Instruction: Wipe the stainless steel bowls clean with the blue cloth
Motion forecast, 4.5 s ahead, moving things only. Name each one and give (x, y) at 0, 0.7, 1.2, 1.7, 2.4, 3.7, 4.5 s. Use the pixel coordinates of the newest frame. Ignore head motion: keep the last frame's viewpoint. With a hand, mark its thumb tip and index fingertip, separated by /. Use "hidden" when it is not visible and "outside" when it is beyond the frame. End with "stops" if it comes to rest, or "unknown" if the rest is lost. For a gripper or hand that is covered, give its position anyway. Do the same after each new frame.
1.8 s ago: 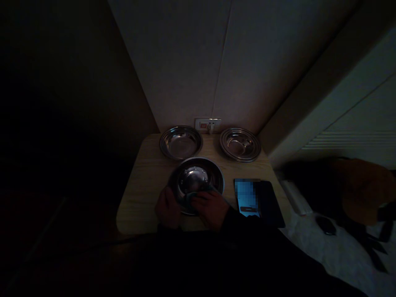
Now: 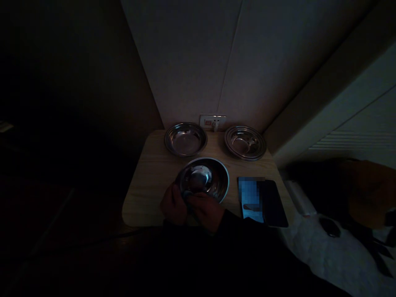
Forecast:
large stainless steel bowl: (202, 182) (202, 183) (207, 186) (207, 185) (203, 181) (202, 177) (196, 177)
blue cloth: (194, 198) (194, 198) (206, 198) (207, 199) (197, 192) (199, 187) (188, 189)
left hand: (174, 187)/(178, 185) (173, 185)/(176, 184) (179, 178)/(181, 180) (178, 189)/(180, 185) (176, 186)/(182, 187) (178, 186)/(181, 183) (172, 188)/(174, 186)
right hand: (196, 208)/(185, 203) (191, 214)/(181, 203) (200, 214)/(191, 206) (202, 213)/(195, 205) (194, 205)/(187, 196) (198, 197)/(190, 190) (188, 197)/(183, 195)

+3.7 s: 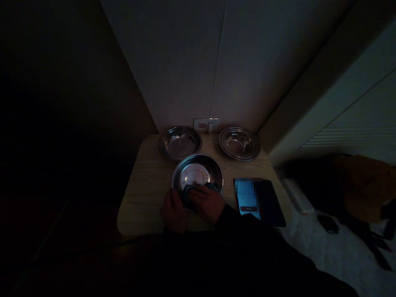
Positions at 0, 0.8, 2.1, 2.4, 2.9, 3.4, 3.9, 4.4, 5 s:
blue cloth: (196, 191) (184, 194) (206, 197) (201, 198) (195, 200) (192, 200) (199, 199) (200, 194) (189, 184)
left hand: (174, 192)/(177, 188) (168, 194)/(170, 191) (174, 195)/(175, 190) (167, 192)/(167, 188) (169, 189)/(171, 187) (167, 189)/(168, 187) (166, 186)/(167, 184) (171, 189)/(171, 182) (174, 187)/(176, 182)
right hand: (195, 202)/(187, 195) (184, 202)/(179, 200) (198, 216)/(191, 203) (193, 224)/(184, 206) (192, 217)/(184, 210) (188, 216)/(183, 210) (193, 217)/(185, 210) (196, 211)/(188, 204) (182, 200)/(176, 191)

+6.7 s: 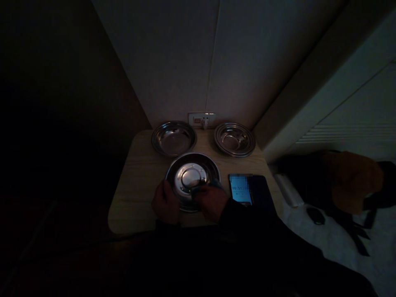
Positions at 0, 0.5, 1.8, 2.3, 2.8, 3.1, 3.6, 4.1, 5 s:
blue cloth: (203, 190) (200, 191) (215, 177) (209, 186) (199, 193) (213, 180) (203, 193) (191, 185) (195, 174)
left hand: (166, 183)/(167, 180) (166, 183)/(167, 179) (176, 181)/(175, 176) (180, 180)/(180, 176) (179, 181)/(177, 175) (179, 182)/(179, 176) (170, 182)/(169, 178) stops
right hand: (200, 204)/(196, 206) (195, 203)/(189, 203) (206, 191)/(201, 190) (202, 198)/(197, 197) (198, 203)/(190, 200) (206, 192)/(198, 190) (198, 204)/(190, 201) (180, 201)/(172, 193) (189, 186)/(180, 180)

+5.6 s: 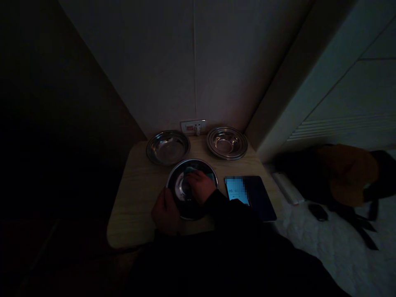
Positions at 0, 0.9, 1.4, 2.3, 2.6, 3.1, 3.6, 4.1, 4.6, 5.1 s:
blue cloth: (197, 174) (186, 190) (184, 200) (191, 204) (200, 196) (200, 193) (199, 194) (202, 188) (197, 192) (202, 188)
left hand: (167, 191)/(169, 186) (165, 191)/(167, 188) (156, 194)/(159, 191) (166, 192)/(166, 187) (163, 187)/(163, 185) (166, 196)/(165, 189) stops
right hand: (186, 187)/(182, 185) (178, 202)/(171, 199) (180, 212)/(172, 210) (193, 229)/(182, 209) (200, 214)/(188, 207) (198, 210)/(189, 200) (198, 212)/(188, 202) (194, 204)/(188, 200) (189, 206)/(182, 202) (193, 202)/(187, 202)

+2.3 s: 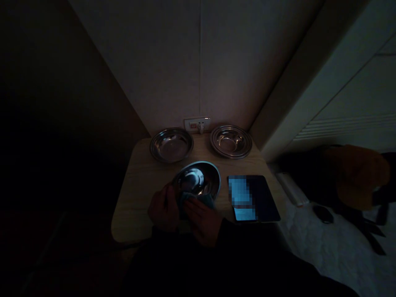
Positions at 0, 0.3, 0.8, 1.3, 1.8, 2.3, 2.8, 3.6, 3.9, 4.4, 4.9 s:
large stainless steel bowl: (196, 184) (191, 183) (191, 180) (193, 181) (193, 180) (190, 180) (190, 180) (193, 178) (187, 181) stops
blue cloth: (194, 200) (203, 193) (203, 190) (202, 191) (205, 185) (200, 189) (205, 185) (202, 190) (179, 196) (186, 191) (185, 172)
left hand: (170, 188)/(170, 184) (166, 183)/(167, 181) (169, 192)/(168, 185) (169, 194)/(168, 187) (168, 191)/(168, 184) (166, 192)/(165, 186) (168, 193)/(167, 187) (169, 192)/(167, 187) (161, 194)/(162, 191) (160, 192)/(163, 188) (162, 191)/(163, 186)
right hand: (196, 225)/(185, 205) (203, 210)/(191, 203) (201, 207)/(192, 197) (201, 209)/(191, 198) (197, 201)/(191, 197) (192, 203)/(185, 199) (196, 198)/(190, 198) (195, 203)/(188, 200) (182, 208)/(169, 204) (182, 207)/(174, 202) (176, 185)/(169, 178)

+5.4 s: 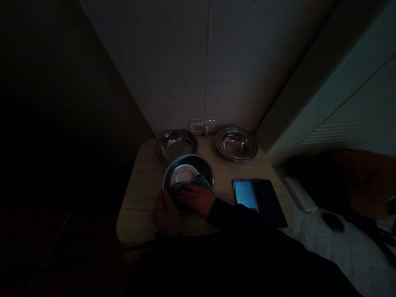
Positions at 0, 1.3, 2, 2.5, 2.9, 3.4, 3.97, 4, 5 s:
blue cloth: (190, 186) (195, 192) (203, 189) (184, 202) (196, 202) (197, 199) (185, 203) (184, 203) (189, 201)
right hand: (185, 202)/(177, 198) (193, 206)/(184, 206) (198, 208)/(188, 203) (191, 218)/(182, 202) (196, 214)/(188, 206) (195, 212)/(191, 206) (186, 217)/(176, 208) (186, 217)/(177, 209) (194, 215)/(186, 205)

